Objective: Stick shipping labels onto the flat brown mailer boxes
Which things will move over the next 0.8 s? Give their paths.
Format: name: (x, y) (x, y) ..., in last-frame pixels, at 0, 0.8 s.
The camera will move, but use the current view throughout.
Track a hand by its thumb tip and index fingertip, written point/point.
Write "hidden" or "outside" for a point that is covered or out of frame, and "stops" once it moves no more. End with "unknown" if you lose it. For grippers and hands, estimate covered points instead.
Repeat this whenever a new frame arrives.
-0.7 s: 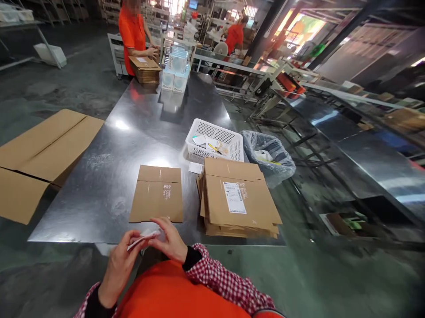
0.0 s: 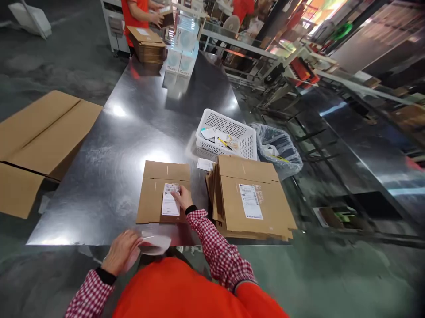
right hand: (175, 190)/(176, 189) (158, 198)/(160, 186)

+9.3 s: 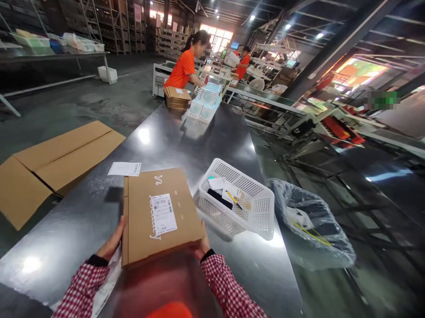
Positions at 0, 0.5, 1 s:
stack of labeled flat brown boxes: (161, 216) (150, 192) (107, 215)
long strip of label backing paper: (110, 278) (110, 278) outside
left hand: (124, 217)/(137, 222) (77, 238)/(85, 229) outside
right hand: (196, 232)/(185, 237) (154, 225)/(154, 221) outside

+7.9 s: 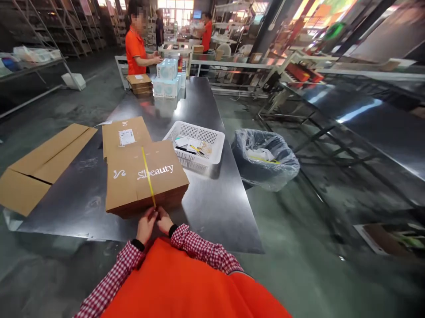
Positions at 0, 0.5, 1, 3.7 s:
bundle of flat Sbeauty boxes: (146, 178) (161, 184) (178, 193) (166, 192)
yellow plastic strap: (149, 178) (167, 171) (173, 184) hidden
left hand: (156, 213)/(157, 209) (93, 202)/(97, 195) (152, 216)/(151, 210) (121, 199)/(129, 199)
right hand: (157, 217)/(153, 211) (188, 195)/(187, 198) unknown

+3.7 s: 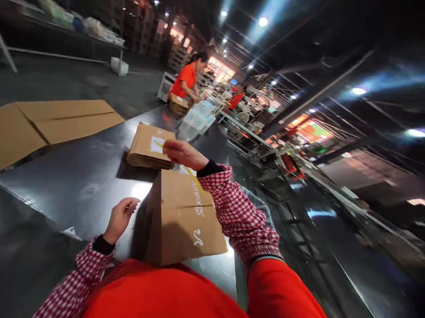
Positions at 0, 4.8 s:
left hand: (140, 202)/(143, 205) (60, 240)/(60, 248)

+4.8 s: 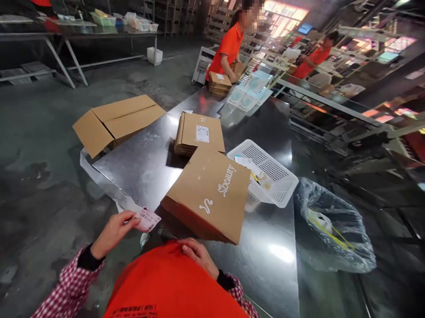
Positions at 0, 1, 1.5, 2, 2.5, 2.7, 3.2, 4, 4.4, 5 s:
long strip of label backing paper: (136, 215) (191, 228) (183, 220) (175, 214) (177, 216) (175, 213) (156, 179) (180, 206) (189, 209) (189, 227)
flat brown Sbeauty mailer box: (211, 190) (211, 190) (211, 190) (211, 192) (218, 187) (219, 174) (211, 127) stops
white shipping label: (147, 220) (278, 188) (221, 172) (221, 175) (229, 167) (226, 154) (220, 120) stops
white shipping label: hidden hidden hidden hidden hidden hidden (155, 173) (185, 206) (226, 195) (221, 173)
left hand: (139, 217)/(138, 223) (179, 216)/(189, 213) (185, 213)/(190, 216) (173, 204)/(178, 204) (175, 205)/(181, 204) (172, 200)/(179, 203) (148, 154)/(161, 155) (179, 208)/(179, 192) (183, 206)/(185, 207) (182, 213)/(182, 213)
right hand: (183, 248)/(176, 246) (284, 185)/(296, 182) (222, 172)/(235, 161) (255, 190)/(255, 187) (256, 213)/(256, 203) (266, 192)/(260, 181) (223, 130)/(213, 128) (189, 212)/(189, 201) (254, 191)/(242, 187) (218, 171)/(236, 159)

